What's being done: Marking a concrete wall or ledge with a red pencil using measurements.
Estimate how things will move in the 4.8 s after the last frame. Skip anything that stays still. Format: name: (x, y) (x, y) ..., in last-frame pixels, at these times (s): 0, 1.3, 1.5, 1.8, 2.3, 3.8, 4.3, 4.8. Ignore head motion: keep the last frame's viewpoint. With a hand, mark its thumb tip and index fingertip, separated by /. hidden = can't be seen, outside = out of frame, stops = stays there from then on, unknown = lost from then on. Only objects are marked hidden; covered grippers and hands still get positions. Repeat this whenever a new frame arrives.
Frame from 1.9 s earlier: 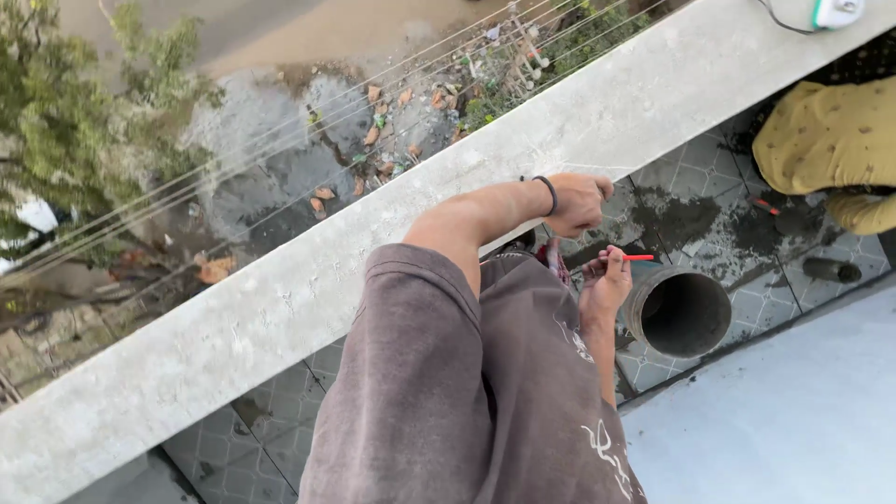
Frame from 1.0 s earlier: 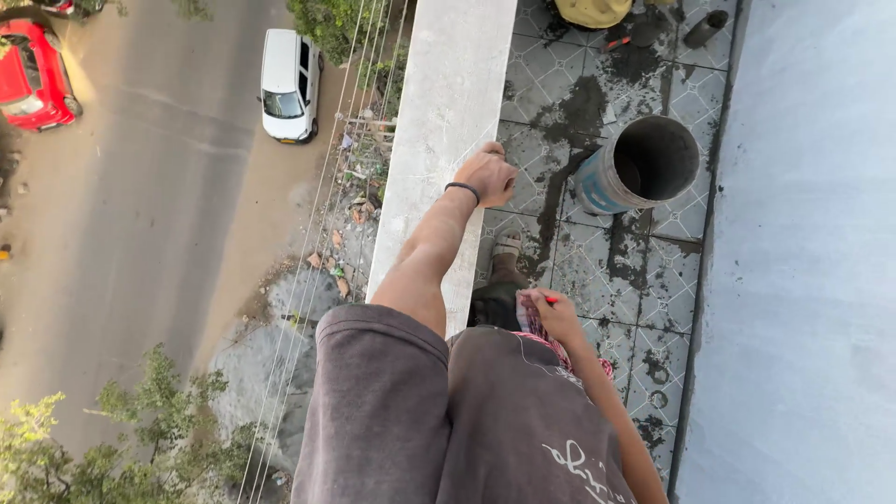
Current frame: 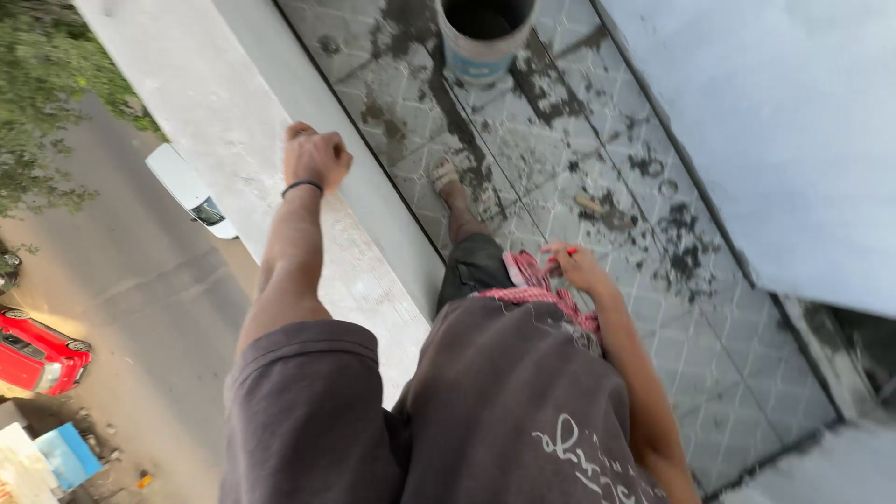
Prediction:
red pencil: (567, 252) (576, 268) (571, 267) (570, 240) (550, 195) (699, 205) (747, 229) (744, 228)
left hand: (345, 154)/(343, 158) (329, 165)/(334, 175) (329, 165)/(334, 175) (322, 167)/(329, 176) (331, 165)/(337, 174) (336, 162)/(340, 169) (347, 152)/(344, 163) (348, 153)/(347, 163)
right hand: (558, 247)/(544, 253) (570, 260)/(557, 268) (565, 258)/(553, 265) (567, 232)/(553, 239) (548, 185)/(533, 191) (675, 202)/(693, 198) (692, 219)/(700, 205) (699, 229)/(691, 201)

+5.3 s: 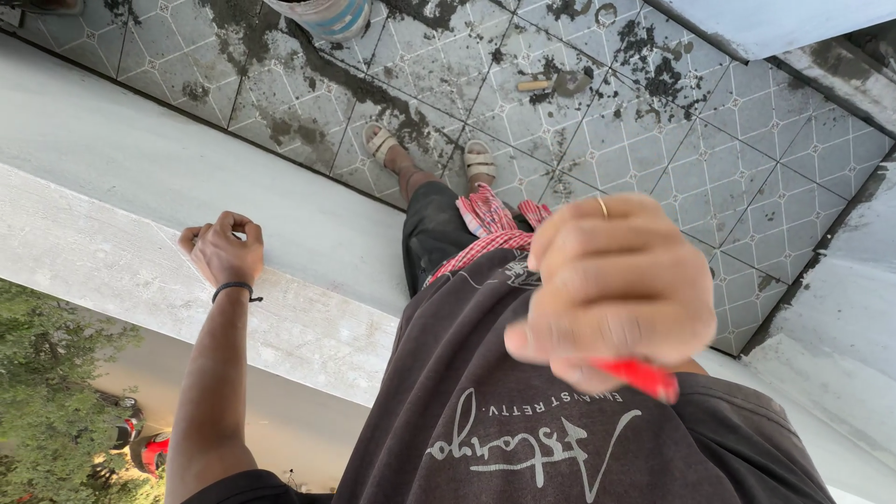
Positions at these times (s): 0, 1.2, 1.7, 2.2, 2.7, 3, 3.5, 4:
red pencil: (637, 375) (592, 491) (574, 478) (565, 452) (564, 449) (559, 446) (553, 452) (564, 455)
right hand: (543, 356)/(522, 334) (563, 475)/(605, 458) (533, 477)/(582, 450) (551, 436)/(584, 452) (547, 449)/(570, 461) (537, 438)/(561, 456) (531, 458)/(554, 462) (542, 467)/(569, 465)

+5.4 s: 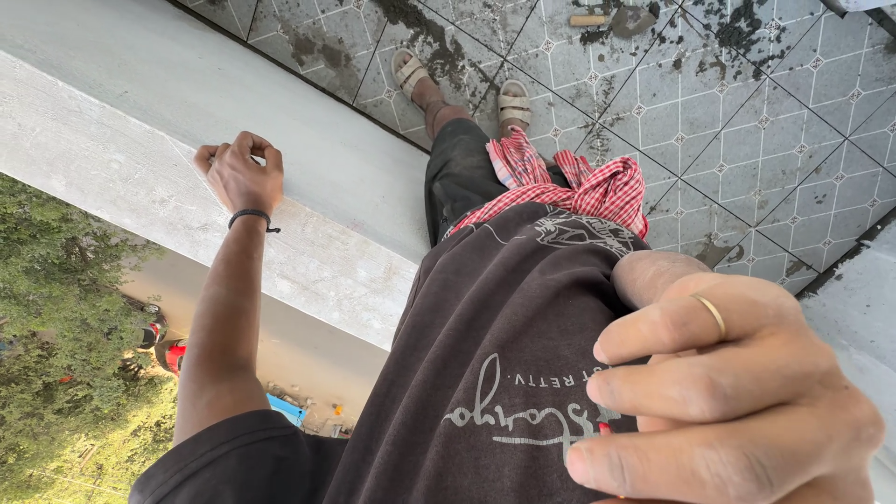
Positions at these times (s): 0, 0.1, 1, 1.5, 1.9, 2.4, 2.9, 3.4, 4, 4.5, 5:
red pencil: (605, 428) (606, 430) (601, 443) (605, 433) (609, 424) (621, 429) (634, 434) (632, 430) (623, 428) (627, 441) (622, 447)
right hand: (597, 477)/(623, 480) (605, 450)/(635, 463) (595, 497)/(632, 491) (610, 482)/(636, 483) (594, 486)/(629, 493) (626, 499)/(614, 479) (676, 496)/(676, 470) outside/(639, 482) outside/(633, 487) (618, 487)/(650, 481) (626, 403)/(666, 460)

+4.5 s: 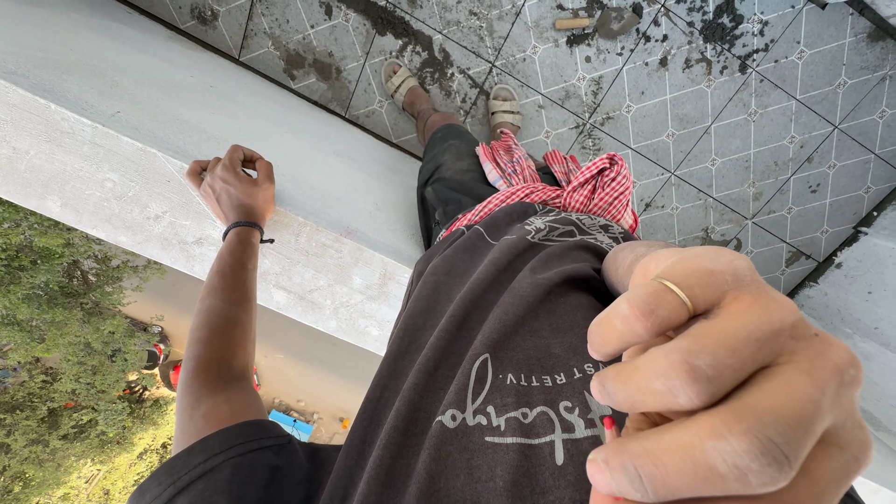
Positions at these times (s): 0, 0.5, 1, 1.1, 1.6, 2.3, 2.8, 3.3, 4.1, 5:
red pencil: (610, 431) (605, 437) (601, 438) (598, 430) (604, 467) (590, 419) hidden hidden (588, 484) hidden
right hand: (600, 476)/(635, 470) (606, 393)/(651, 450) (603, 421)/(658, 445) (626, 429)/(675, 452) (654, 421)/(697, 435) (632, 406)/(631, 439) (648, 367)/(579, 449) (636, 387)/(599, 450) (607, 391)/(572, 434) (622, 409)/(571, 455)

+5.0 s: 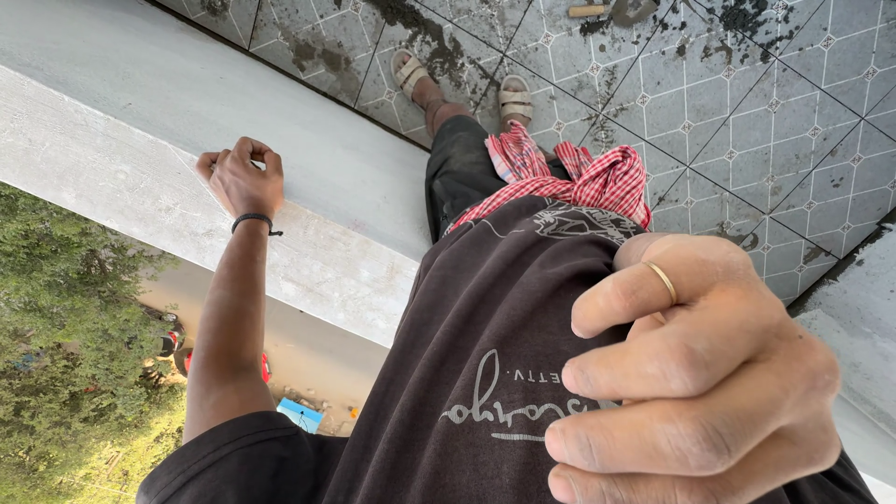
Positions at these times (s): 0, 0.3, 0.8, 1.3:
red pencil: hidden hidden (645, 473) (711, 345)
left hand: (259, 154)/(267, 163) (258, 151)/(266, 162) (259, 153)/(266, 161) (241, 197)/(249, 211)
right hand: (625, 423)/(572, 465) (641, 395)/(585, 442) (624, 418)/(626, 433) (658, 333)/(735, 315)

